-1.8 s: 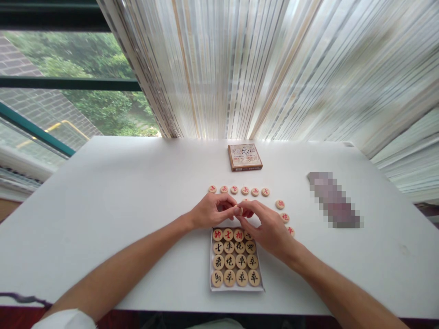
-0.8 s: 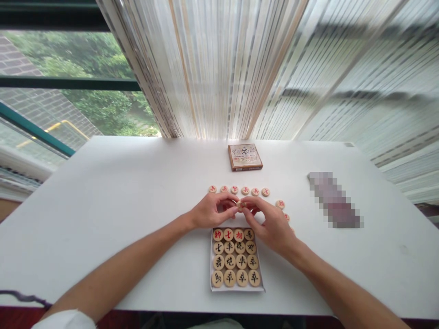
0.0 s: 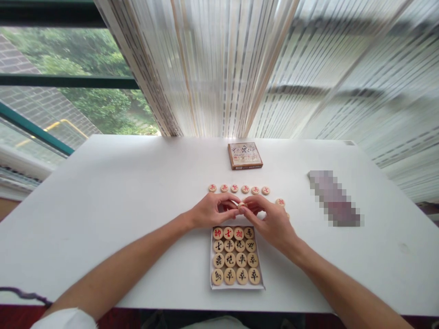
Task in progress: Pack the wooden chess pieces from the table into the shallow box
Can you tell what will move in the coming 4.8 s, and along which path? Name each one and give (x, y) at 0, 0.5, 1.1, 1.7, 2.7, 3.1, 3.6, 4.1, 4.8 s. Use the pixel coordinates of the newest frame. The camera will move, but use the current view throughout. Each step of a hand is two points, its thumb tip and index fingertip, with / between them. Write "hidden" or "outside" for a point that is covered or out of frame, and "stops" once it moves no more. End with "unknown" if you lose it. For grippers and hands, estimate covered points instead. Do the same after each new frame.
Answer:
round wooden chess piece with red character: (241, 206) (249, 208) (249, 219) (250, 231) stops
left hand: (240, 215)/(242, 205) (241, 218)/(244, 210) (242, 240)/(246, 225) (242, 238)/(244, 225) (234, 256)/(245, 227) (235, 252)/(244, 226) stops
right hand: (242, 209)/(242, 207) (251, 207)/(247, 207) (256, 224)/(254, 227) (249, 233)/(252, 236) (246, 244)/(252, 235) (243, 241)/(250, 234) (245, 240)/(252, 235) stops

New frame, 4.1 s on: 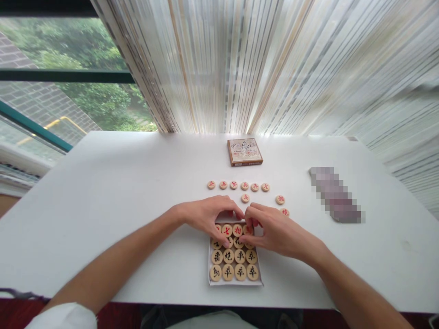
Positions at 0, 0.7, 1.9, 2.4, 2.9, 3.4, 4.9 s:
round wooden chess piece with red cross-like character: (265, 187) (265, 187) (246, 206) (235, 216) stops
left hand: (229, 252)/(244, 222) (231, 249)/(245, 222) (240, 210)/(238, 204) (234, 216)/(235, 211) (232, 224)/(236, 210) (232, 224)/(235, 211) (231, 224)/(233, 210)
right hand: (244, 238)/(252, 232) (243, 235)/(254, 232) (248, 214)/(252, 213) (240, 225)/(240, 222) (240, 225)/(238, 218) (239, 223)/(237, 215) (239, 222)/(234, 212)

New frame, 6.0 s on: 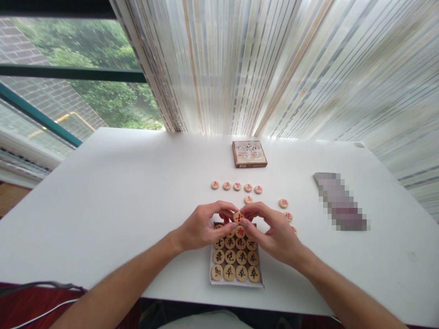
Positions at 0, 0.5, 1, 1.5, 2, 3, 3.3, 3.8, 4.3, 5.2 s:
left hand: (235, 228)/(239, 212) (235, 227)/(239, 212) (236, 229)/(240, 216) (237, 232)/(242, 220) (238, 231)/(242, 220) (236, 225)/(238, 209) (233, 222)/(239, 207) (236, 226)/(238, 210) (239, 227)/(236, 213) (233, 213)/(238, 215)

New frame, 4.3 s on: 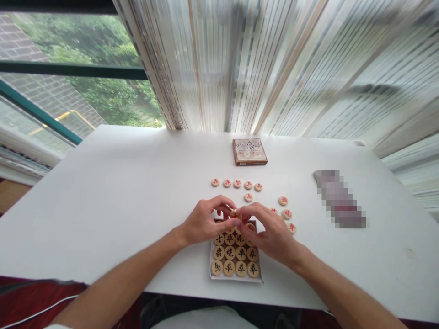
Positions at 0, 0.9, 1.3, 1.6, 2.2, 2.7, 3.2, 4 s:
left hand: (239, 224)/(236, 210) (233, 209)/(238, 212) (235, 215)/(238, 204) (237, 220)/(239, 204) (237, 226)/(242, 215) (237, 220)/(240, 204) (236, 221)/(239, 207) (232, 212)/(239, 206)
right hand: (240, 223)/(237, 218) (240, 221)/(240, 216) (242, 218)/(240, 210) (245, 216)/(242, 210) (242, 216)/(243, 217) (246, 216)/(242, 209) (242, 221)/(240, 214) (241, 219)/(241, 211)

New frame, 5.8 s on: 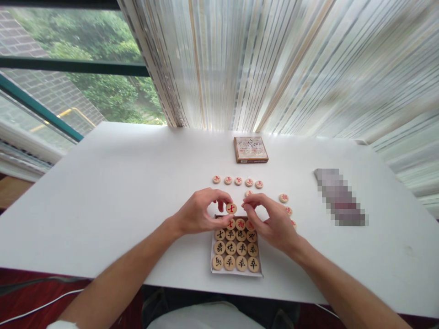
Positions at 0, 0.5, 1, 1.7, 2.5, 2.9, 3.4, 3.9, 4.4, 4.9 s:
round wooden chess piece with red cross-like character: (231, 208) (221, 236) stops
round wooden chess piece with red character: (283, 197) (283, 197) (283, 197) (283, 197) (283, 197) (283, 197) (283, 197) (282, 198) (280, 192) (242, 207)
left hand: (229, 216)/(232, 206) (217, 243)/(223, 234) (220, 247)/(225, 236) (219, 244)/(223, 233) (219, 241)/(219, 229) (223, 222)/(222, 219) (224, 213)/(223, 211) (223, 206)/(223, 206) (223, 206)/(223, 206) (237, 212)/(235, 207)
right hand: (247, 207)/(244, 204) (244, 211)/(240, 210) (243, 213)/(239, 211) (240, 217)/(237, 213) (233, 228)/(231, 220) (235, 224)/(234, 219) (255, 201)/(252, 199) (279, 197)/(281, 196) (278, 191)/(279, 188) (245, 213)/(243, 209)

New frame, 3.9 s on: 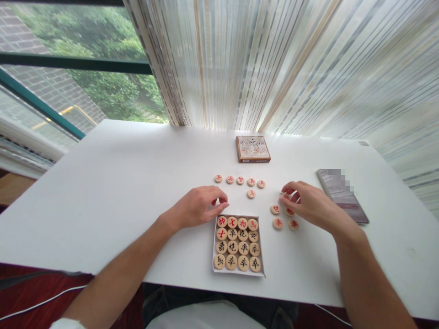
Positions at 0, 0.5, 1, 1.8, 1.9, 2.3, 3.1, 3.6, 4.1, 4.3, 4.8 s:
round wooden chess piece with red character: (285, 197) (283, 191) (246, 206) (240, 205) stops
left hand: (225, 205)/(226, 205) (225, 205)/(226, 205) (240, 211)/(238, 206) (239, 212)/(242, 202) (238, 211)/(242, 202) (238, 212)/(243, 201) (238, 213)/(241, 202) stops
right hand: (281, 197)/(283, 196) (280, 191)/(282, 187) (248, 212)/(246, 208) (243, 214)/(245, 209) (244, 214)/(244, 209) (245, 214)/(242, 206) stops

